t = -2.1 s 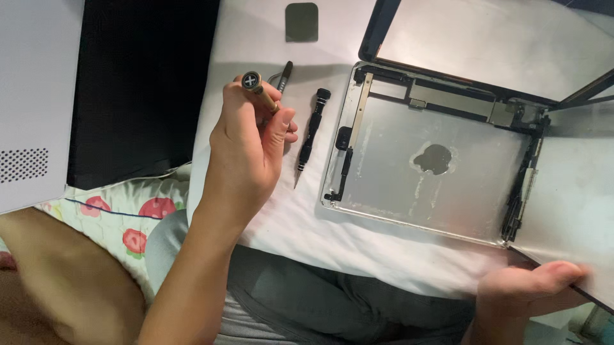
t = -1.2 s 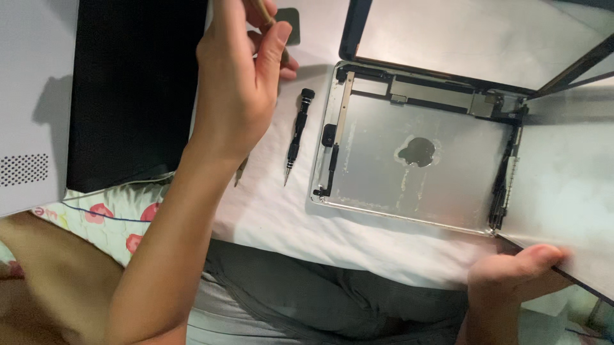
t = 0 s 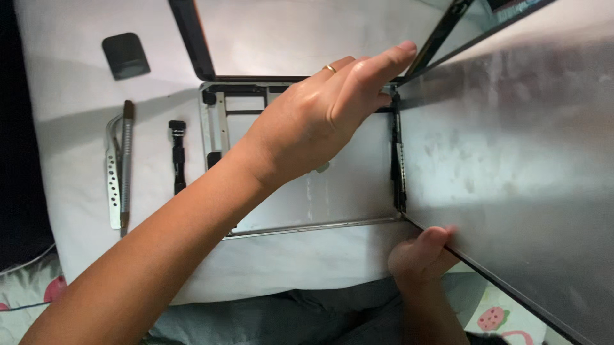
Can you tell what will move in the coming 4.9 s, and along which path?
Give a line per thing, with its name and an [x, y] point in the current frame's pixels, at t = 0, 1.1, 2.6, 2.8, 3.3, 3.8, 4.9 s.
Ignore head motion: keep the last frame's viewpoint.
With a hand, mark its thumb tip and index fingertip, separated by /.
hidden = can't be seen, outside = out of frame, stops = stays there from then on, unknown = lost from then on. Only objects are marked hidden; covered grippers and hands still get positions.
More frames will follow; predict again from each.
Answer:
gold precision screwdriver: hidden hidden hidden hidden [401, 100] [400, 98] [65, 68]
black LCD panel with silver back: [523, 163] [498, 174] [456, 153] [449, 146] [466, 130] [469, 132] [488, 139]
left hand: [377, 93]/[402, 54] [377, 85]/[413, 63] [398, 95]/[446, 79] [390, 94]/[436, 67] [392, 103]/[434, 70] [385, 101]/[432, 71] [90, 68]/[82, 61]
right hand: [434, 232]/[436, 235] [417, 232]/[420, 240] [414, 194]/[419, 184] [415, 194]/[418, 181] [422, 194]/[425, 180] [426, 193]/[422, 182] [424, 189]/[423, 190]

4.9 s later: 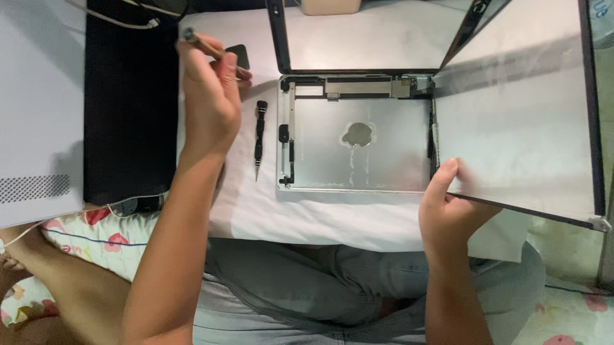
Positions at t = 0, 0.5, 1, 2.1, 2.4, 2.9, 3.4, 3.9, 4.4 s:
gold precision screwdriver: [214, 53] [394, 49] [402, 52] [416, 59] [409, 54] [397, 50] [401, 52] [403, 54] [410, 54]
black LCD panel with silver back: [518, 115] [509, 117] [504, 123] [501, 119] [501, 120] [506, 119] [507, 126] stops
left hand: [226, 53]/[222, 50] [395, 58]/[397, 21] [402, 61]/[408, 28] [412, 57]/[432, 31] [410, 56]/[420, 26] [398, 62]/[402, 24] [397, 61]/[409, 27] [403, 61]/[411, 31] [409, 58]/[420, 26]
right hand: [457, 162]/[457, 166] [453, 161]/[446, 167] [454, 163]/[442, 171] [454, 162]/[443, 165] [453, 162]/[443, 167] [455, 159]/[444, 167] [456, 162]/[449, 196] [455, 162]/[442, 182] [454, 162]/[440, 178]

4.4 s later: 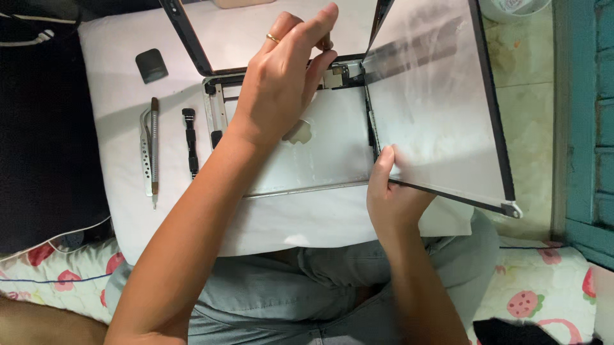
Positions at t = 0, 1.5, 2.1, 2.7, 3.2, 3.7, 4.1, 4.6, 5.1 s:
gold precision screwdriver: [326, 42] [326, 32] [337, 62] [350, 81] [351, 85] [344, 90] [336, 106] [336, 91] [336, 115]
black LCD panel with silver back: [436, 103] [438, 104] [438, 104] [435, 102] [439, 104] [438, 105] [425, 106] [431, 108] [435, 121]
left hand: [328, 47]/[328, 11] [322, 41]/[325, 3] [334, 72]/[324, 67] [330, 73]/[322, 83] [304, 73]/[319, 91] [301, 68]/[310, 92] [315, 71]/[304, 104] [308, 65]/[304, 93] [318, 81]/[322, 96]
right hand: [392, 148]/[383, 165] [393, 148]/[383, 167] [395, 148]/[384, 163] [394, 149]/[383, 163] [397, 148]/[394, 183] [397, 149]/[391, 182] [394, 150]/[387, 179] [393, 150]/[388, 183] [391, 159]/[390, 159]

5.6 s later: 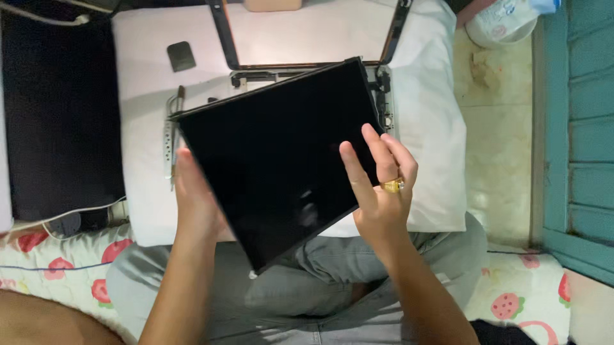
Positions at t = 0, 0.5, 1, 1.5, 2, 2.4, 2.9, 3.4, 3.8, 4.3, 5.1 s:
gold precision screwdriver: [269, 115] [189, 121] [203, 115] [193, 116] [193, 131] stops
black LCD panel with silver back: [280, 158] [310, 146] [324, 155] [346, 151] [339, 146] [335, 145] [307, 115] [309, 114] [312, 121] [307, 121] [305, 154]
left hand: [177, 141]/[216, 131] [231, 117]/[201, 127] [241, 113]/[215, 122] [188, 140]/[187, 117] [233, 136]/[238, 117] [245, 135]/[260, 118] [218, 113]/[231, 105] [214, 104]/[229, 99] [221, 115]/[231, 97] [224, 117]/[233, 96] [214, 158]/[222, 167]
right hand: [365, 164]/[340, 142] [339, 224]/[398, 128] [418, 161]/[398, 159] [423, 160]/[407, 148] [412, 154]/[400, 126] [421, 133]/[403, 115] [364, 104]/[363, 85] [400, 105]/[379, 98] [395, 101]/[377, 85] [389, 107]/[376, 81] [382, 169]/[387, 177]

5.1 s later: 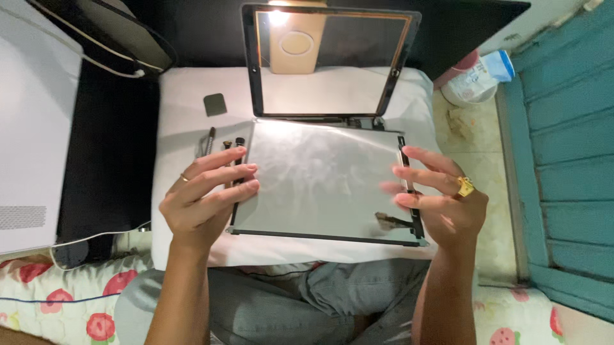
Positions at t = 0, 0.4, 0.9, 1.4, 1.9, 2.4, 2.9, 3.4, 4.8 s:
black LCD panel with silver back: [324, 182] [323, 188] [334, 190] [322, 173] [47, 150] [77, 135] [126, 157] stops
open silver tablet chassis: [321, 120] [321, 120] [321, 120] [321, 120] [321, 120] [321, 120] [321, 120] [321, 120] [316, 157]
black-framed touchscreen glass: [324, 63] [324, 63] [324, 63] [324, 63] [324, 63] [324, 63] [324, 63] [324, 63] [324, 85]
left hand: [258, 180]/[262, 188] [262, 177]/[259, 175] [253, 164]/[263, 164] [242, 190]/[247, 166] outside/[7, 262] [6, 152]/outside [56, 159]/[6, 127] [247, 153]/[254, 144] [276, 178]/[269, 171]
right hand: [388, 196]/[393, 201] [401, 190]/[409, 189] [396, 175]/[389, 161] [385, 170]/[378, 146] [382, 172]/[369, 157] [382, 173]/[368, 160] [380, 171]/[366, 158] [364, 146]/[357, 139] [385, 103]/[387, 93]

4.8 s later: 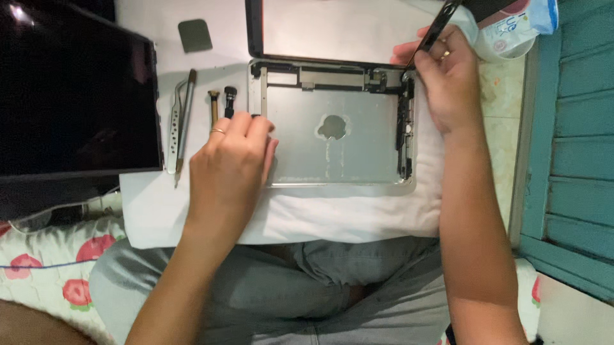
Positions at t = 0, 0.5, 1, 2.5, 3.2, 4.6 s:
open silver tablet chassis: [332, 127] [330, 124] [324, 165] [311, 192] [325, 197] [316, 189]
black-framed touchscreen glass: [343, 19] [353, 21] [377, 51] [349, 77] stops
left hand: [272, 145]/[264, 135] [350, 157]/[330, 150] [336, 211]/[340, 221] [368, 154]/[365, 162] [320, 188]/[339, 144] [371, 215]/[362, 168]
right hand: [418, 51]/[423, 39] [419, 65]/[424, 54] [424, 112]/[429, 98] [409, 133]/[411, 118] stops

